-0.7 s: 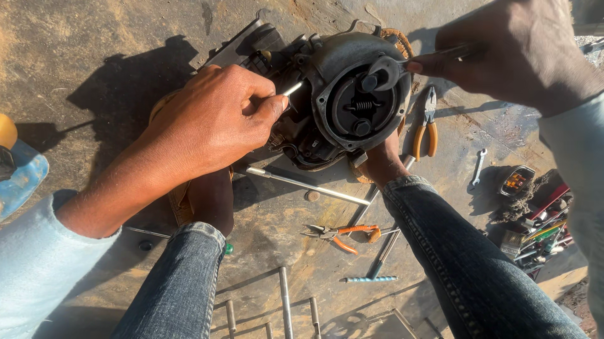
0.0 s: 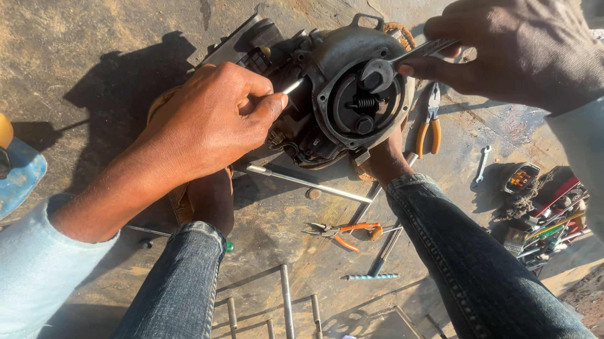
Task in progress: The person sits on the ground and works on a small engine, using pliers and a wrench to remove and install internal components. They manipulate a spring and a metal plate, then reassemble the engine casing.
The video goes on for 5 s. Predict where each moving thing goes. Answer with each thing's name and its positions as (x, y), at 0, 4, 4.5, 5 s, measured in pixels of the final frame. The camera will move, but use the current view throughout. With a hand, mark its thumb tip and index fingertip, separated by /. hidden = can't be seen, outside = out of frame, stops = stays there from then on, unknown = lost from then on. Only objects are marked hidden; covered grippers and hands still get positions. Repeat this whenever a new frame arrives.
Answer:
large open-end wrench: (420, 55) hidden hidden (309, 137)
thin metal rod: (291, 89) hidden hidden (254, 106)
right hand: (418, 78)/(444, 48) (291, 135)/(288, 121) (307, 145)/(293, 101) (335, 160)/(330, 144)

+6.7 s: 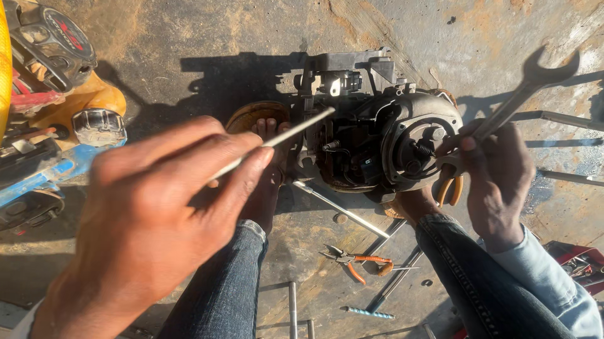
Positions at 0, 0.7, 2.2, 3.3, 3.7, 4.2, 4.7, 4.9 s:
small engine: (377, 127) (377, 127) (377, 127) (377, 127) (377, 127) (377, 127) (377, 127) (389, 143)
large open-end wrench: (505, 111) (450, 177) (455, 210) (455, 210) (455, 210) (455, 210) hidden hidden
thin metal rod: (272, 143) (254, 81) hidden hidden hidden hidden (227, 121) (227, 121)
metal valve cover: (523, 246) (523, 246) (523, 246) (538, 201) (560, 187) (572, 200) (570, 171) (417, 137)
left hand: (267, 158)/(256, 146) (243, 89)/(241, 84) (266, 56)/(262, 24) (399, 77)/(419, 20) (514, 123)/(501, 67) (497, 233)/(595, 200) (577, 137)/(543, 97) (421, 105)/(409, 76)
right hand: (474, 139)/(468, 133) (404, 174)/(407, 170) (422, 223)/(429, 219) (479, 201)/(566, 178) (480, 211)/outside (427, 184)/(492, 135) (461, 162)/(451, 148) (447, 154)/(467, 121)

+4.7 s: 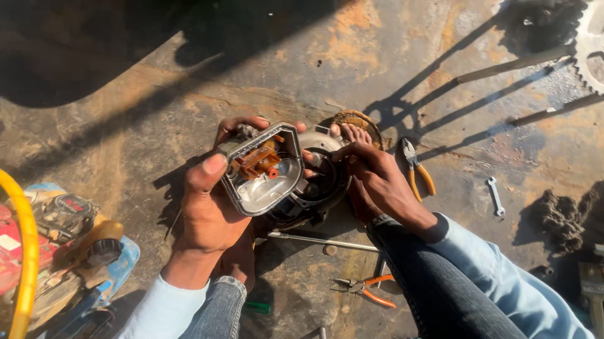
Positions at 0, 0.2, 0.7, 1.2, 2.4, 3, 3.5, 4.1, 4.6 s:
small engine: (311, 179) (267, 176) (248, 171) (271, 175) (326, 128) (287, 171) (292, 183) (296, 180) (295, 168)
metal valve cover: (262, 169) (180, 189) (191, 161) (213, 183) (245, 170) (207, 246) (178, 288) (190, 294) (229, 266)
left hand: (215, 159)/(258, 125) (172, 172)/(187, 151) (221, 171)/(213, 125) (242, 185)/(230, 162) (271, 156)/(267, 153) (232, 232)/(225, 206) (172, 249)/(196, 248) (181, 311)/(209, 239) (239, 313)/(250, 220)
right hand: (354, 163)/(341, 156) (324, 166)/(329, 133) (314, 160)/(325, 127) (346, 132)/(347, 114) (398, 90)/(403, 118) (355, 140)/(359, 133) (314, 229)/(317, 217) (314, 230)/(312, 218) (348, 195)/(357, 180)

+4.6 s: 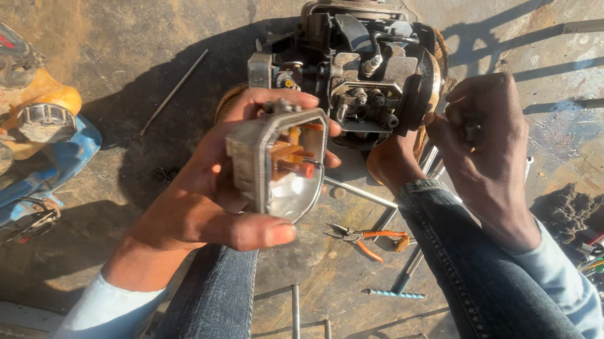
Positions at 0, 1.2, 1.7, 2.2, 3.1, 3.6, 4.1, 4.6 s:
metal valve cover: (281, 165) (232, 165) (205, 167) (200, 165) (200, 170) (362, 156) (397, 138) (382, 124)
short cover bolt: hidden (393, 132) (375, 116) (386, 117) (407, 117) hidden hidden hidden
left hand: (296, 239)/(309, 108) (249, 179)/(259, 123) (223, 177)/(235, 127) (221, 176)/(232, 126) (219, 239)/(231, 114) (371, 220)/(374, 117) (355, 183)/(384, 94) (357, 170)/(380, 94)
right hand: (424, 119)/(445, 101) (393, 149)/(390, 124) (361, 124)/(359, 103) (350, 122)/(352, 105) (385, 118)/(393, 106) (444, 146)/(433, 140) (439, 156)/(444, 102) (391, 166)/(409, 93)

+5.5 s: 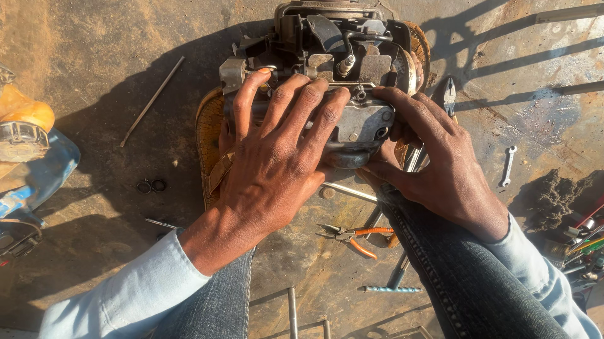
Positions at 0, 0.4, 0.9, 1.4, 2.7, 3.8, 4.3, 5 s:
metal valve cover: (354, 122) (357, 122) (351, 115) (352, 113) (357, 111) (349, 110) stops
short cover bolt: hidden hidden hidden hidden (416, 130) hidden (419, 102) (386, 129)
left hand: (324, 167)/(344, 94) (314, 146)/(346, 93) (316, 149)/(345, 87) (308, 139)/(343, 89) (308, 137)/(343, 82) (349, 132)/(375, 110) (313, 128)/(332, 122) (320, 138)/(331, 123)
right hand: (368, 159)/(379, 90) (367, 159)/(381, 89) (370, 152)/(382, 86) (364, 156)/(379, 86) (402, 144)/(395, 111) (367, 131)/(373, 120) (403, 122)/(396, 100) (400, 129)/(396, 120)

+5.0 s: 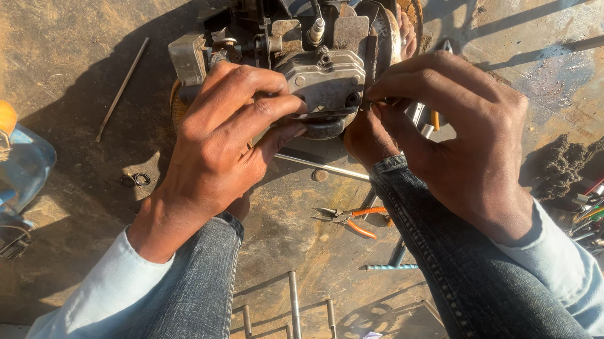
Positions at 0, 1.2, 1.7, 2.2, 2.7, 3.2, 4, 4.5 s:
short cover bolt: (300, 100) (302, 109) (291, 102) (281, 94) hidden hidden (295, 103) (299, 106)
short cover bolt: (366, 102) (345, 108) (348, 105) (350, 103) (353, 101) (350, 102) (347, 103) (347, 105)
left hand: (296, 117)/(303, 99) (314, 115)/(294, 105) (312, 124)/(307, 90) (291, 109)/(311, 100) (290, 102)/(306, 101) (303, 107)/(302, 104) (307, 117)/(294, 101) (311, 120)/(291, 102)
right hand: (382, 101)/(375, 90) (364, 120)/(366, 99) (344, 129)/(370, 106) (371, 114)/(381, 96) (370, 126)/(381, 100) (352, 111)/(382, 103) (356, 114)/(387, 102) (450, 117)/(454, 117)

